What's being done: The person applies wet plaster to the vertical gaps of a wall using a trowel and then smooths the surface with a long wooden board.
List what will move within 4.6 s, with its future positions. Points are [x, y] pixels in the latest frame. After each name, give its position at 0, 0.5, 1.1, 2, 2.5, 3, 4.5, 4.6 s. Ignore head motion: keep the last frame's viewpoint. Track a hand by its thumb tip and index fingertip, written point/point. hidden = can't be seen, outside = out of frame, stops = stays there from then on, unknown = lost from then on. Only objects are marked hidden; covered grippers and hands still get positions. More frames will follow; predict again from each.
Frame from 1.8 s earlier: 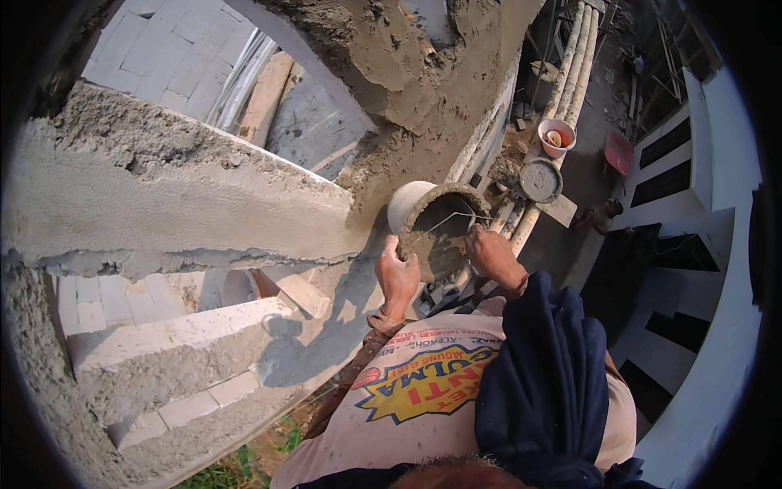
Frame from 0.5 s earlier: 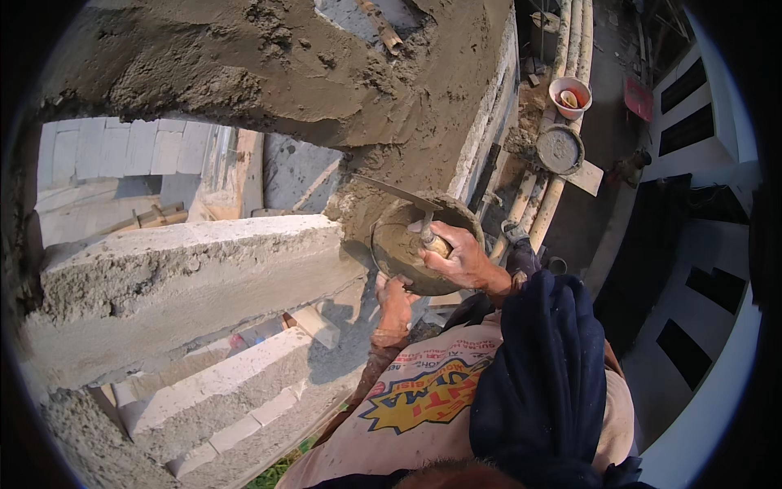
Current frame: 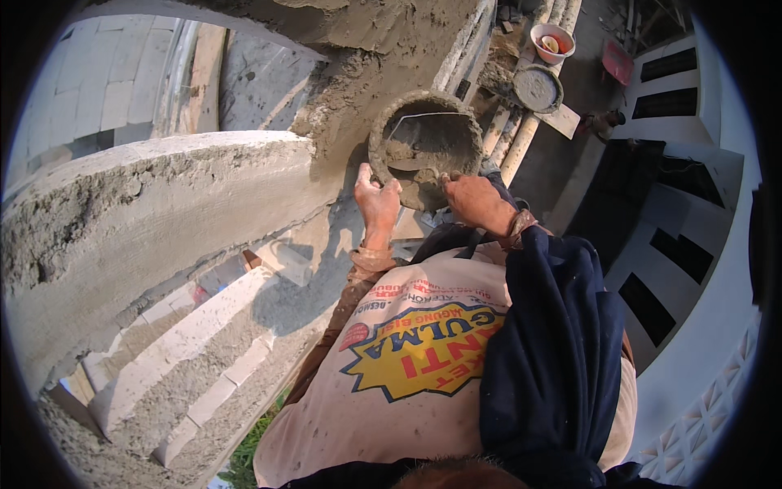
pointed steel trowel with wooden handle: [423, 170] [432, 185] outside outside outside [300, 13] [293, 12] [287, 3]
mortar-caked white bucket with wire handle: [425, 149] [444, 161] [412, 149] [412, 160] [417, 163] [402, 178] stops
left hand: [395, 184]/[367, 164] [401, 194]/[390, 172] [377, 185]/[372, 175] [395, 187]/[385, 182] [397, 195]/[388, 185] [388, 204]/[376, 194] [389, 212]/[381, 202] [389, 212]/[380, 201]
right hand: [455, 190]/[456, 181] [448, 204]/[452, 213] [534, 58]/[522, 23] outside/[327, 8] [260, 39]/[301, 44] [305, 22]/[292, 54] [321, 47]/[331, 70] [315, 42]/[330, 62]

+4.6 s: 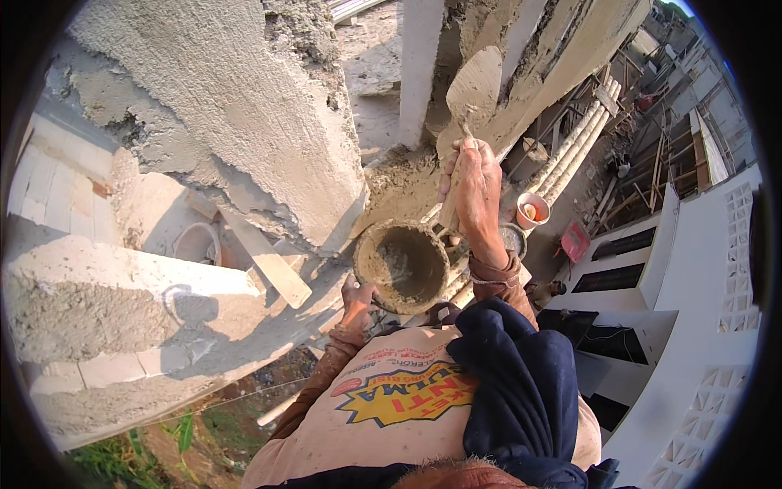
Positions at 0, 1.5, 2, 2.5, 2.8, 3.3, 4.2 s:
pointed steel trowel with wooden handle: [472, 108] [454, 114] [444, 89] [455, 166] [442, 138] [419, 202] [442, 275]
mortar-caked white bucket with wire handle: [401, 265] [393, 273] [385, 285] [384, 290] stops
left hand: [374, 287]/[368, 277] [363, 292]/[353, 280] [357, 305]/[349, 295] [354, 308]/[348, 300] [358, 310]/[351, 301] [358, 313]/[352, 305] [363, 308]/[350, 292]
right hand: [473, 138]/[460, 152] [464, 149]/[449, 169] [440, 130]/[435, 143] [451, 169]/[441, 176] [449, 162]/[437, 178] [413, 204]/[408, 215] [450, 306]/[455, 303]

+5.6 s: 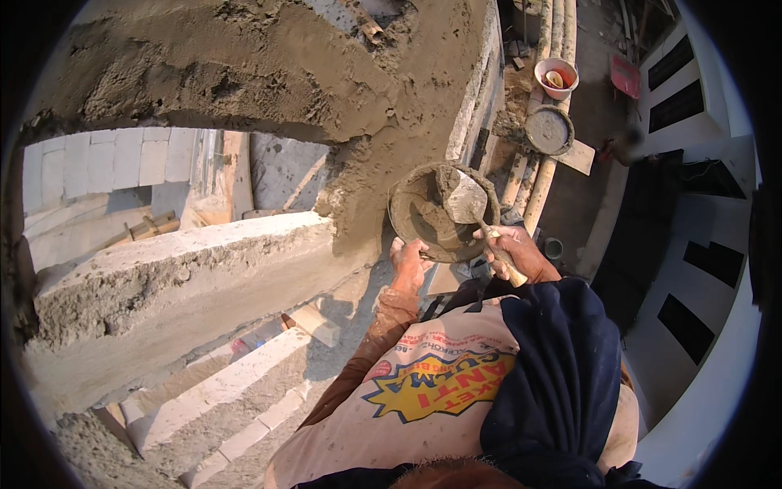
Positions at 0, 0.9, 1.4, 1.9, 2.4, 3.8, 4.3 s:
pointed steel trowel with wooden handle: [469, 208] [406, 104] [452, 151] [490, 232] [560, 232] [582, 217] [578, 242]
mortar-caked white bucket with wire handle: [442, 213] [432, 277] [425, 303] [439, 275] [494, 220] [561, 208] hidden
left hand: [421, 243]/[413, 238] [416, 309]/[410, 302] [414, 336]/[408, 332] [421, 307]/[414, 299] [357, 221]/[342, 205] [313, 281]/[303, 279] [317, 274]/[307, 273]
right hand: [493, 240]/[479, 234] [400, 106]/[416, 109] [434, 186]/[446, 180] [478, 266]/[487, 260] [523, 252]/[532, 252] [567, 216]/[566, 218] [566, 250]/[569, 252]

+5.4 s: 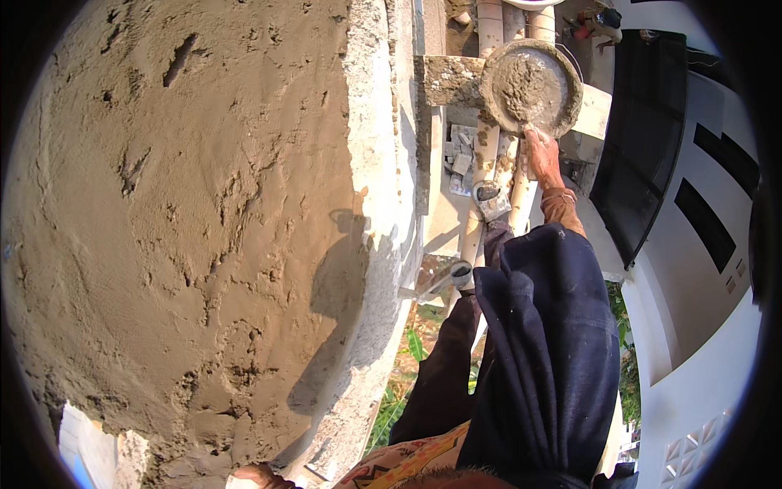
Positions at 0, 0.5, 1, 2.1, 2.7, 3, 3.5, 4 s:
pointed steel trowel with wooden handle: [527, 104] [530, 98] [541, 130] [504, 185] [538, 114] [541, 138] hidden hidden
left hand: [226, 452]/[220, 442] [234, 442]/[230, 430] [229, 412]/[225, 406] [226, 406]/[225, 405] [228, 439]/[226, 437] [223, 420]/[220, 413] [214, 401]/[219, 391] [221, 405]/[230, 399]
right hand: [526, 129]/[522, 138] [525, 109]/[526, 126] [533, 180]/[518, 163] [490, 250]/[507, 224] [538, 142]/[537, 150] [536, 189]/[528, 180] unknown

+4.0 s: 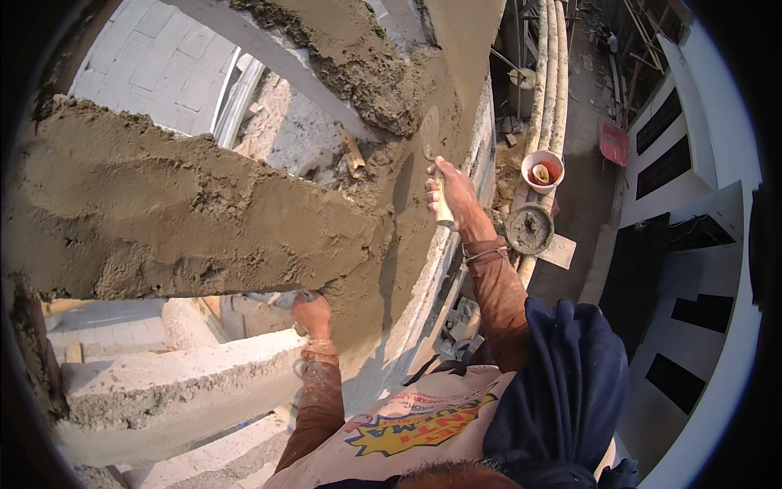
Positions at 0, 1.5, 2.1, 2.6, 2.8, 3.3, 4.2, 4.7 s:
pointed steel trowel with wooden handle: [431, 147] [331, 103] [531, 253] [521, 240] [524, 240] [506, 74] [433, 57] [442, 54]
left hand: [309, 285]/[311, 291] [311, 288]/[312, 293] [260, 338]/[253, 334] [246, 353]/[238, 347] [260, 341]/[253, 335] [291, 310]/[280, 303] [303, 335]/[295, 329] [312, 334]/[305, 333]
right hand: [438, 161]/[426, 171] [327, 92]/[326, 120] [526, 266]/[532, 269] [520, 251]/[519, 258] [523, 255]/[520, 258] [470, 99]/[479, 88] [464, 86]/[467, 83] [457, 68]/[446, 81]

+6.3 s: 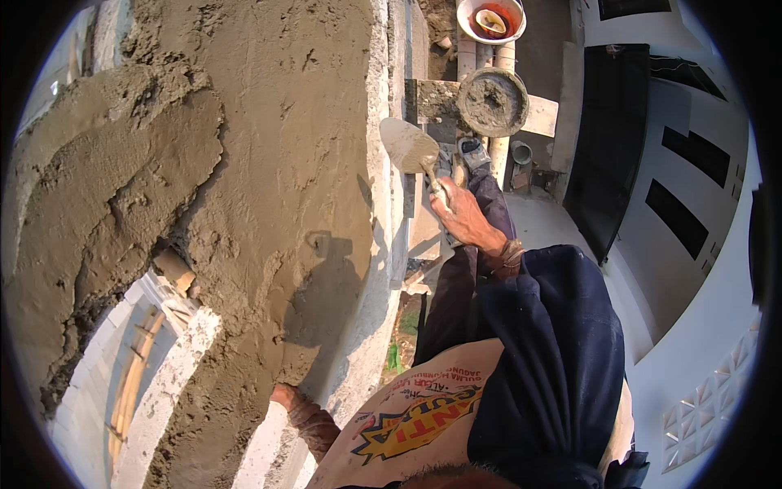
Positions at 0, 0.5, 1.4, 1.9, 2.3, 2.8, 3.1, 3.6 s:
pointed steel trowel with wooden handle: [415, 154] [485, 108] [445, 177] hidden [81, 105] [25, 227] [64, 283] [108, 246]
left hand: [279, 375]/[271, 373] [273, 421]/[262, 425] [245, 334]/[241, 328] [255, 333]/[256, 332] [271, 335]/[260, 334] [289, 320]/[276, 322] [286, 324]/[274, 326] [275, 326]/[260, 326]
right hand: [433, 198]/[438, 188] [475, 115]/[474, 127] [458, 225]/[434, 204] unknown

